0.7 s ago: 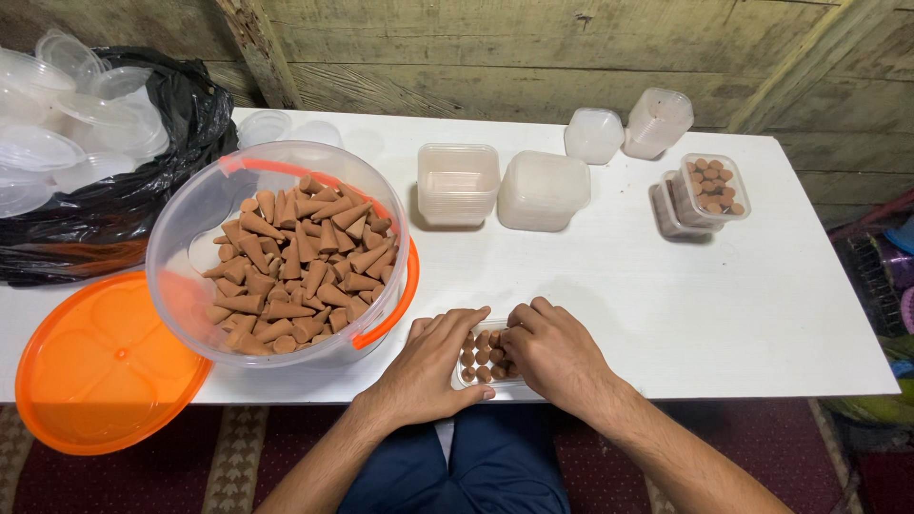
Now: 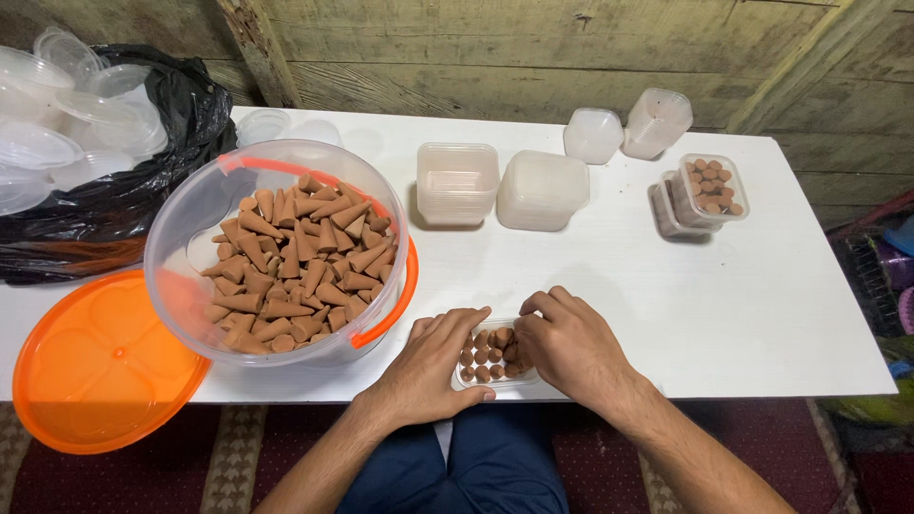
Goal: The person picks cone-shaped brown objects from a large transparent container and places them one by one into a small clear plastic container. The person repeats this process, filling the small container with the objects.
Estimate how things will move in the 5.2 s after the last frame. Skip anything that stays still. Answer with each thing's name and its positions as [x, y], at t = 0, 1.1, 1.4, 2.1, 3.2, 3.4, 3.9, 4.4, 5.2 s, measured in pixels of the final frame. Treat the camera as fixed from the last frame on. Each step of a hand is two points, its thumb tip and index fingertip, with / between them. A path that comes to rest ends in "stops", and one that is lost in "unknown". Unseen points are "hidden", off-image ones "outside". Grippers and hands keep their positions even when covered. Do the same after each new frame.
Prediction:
brown cone: hidden hidden hidden hidden [312, 215] [432, 222] [566, 309] [512, 350] hidden
left hand: [492, 401]/[492, 313] [438, 386]/[445, 354] [253, 240]/[258, 204] [261, 237]/[234, 216] [266, 221]/[255, 189] [364, 271]/[363, 236] [488, 404]/[485, 317] [476, 400]/[472, 313] [468, 391]/[474, 318]
right hand: [526, 330]/[523, 332] [442, 293]/[434, 275] [332, 235]/[310, 226] [307, 218]/[280, 207] [322, 224]/[301, 175] [436, 228]/[435, 187] [573, 315]/[571, 288] [522, 358]/[510, 344] [513, 364]/[510, 359]

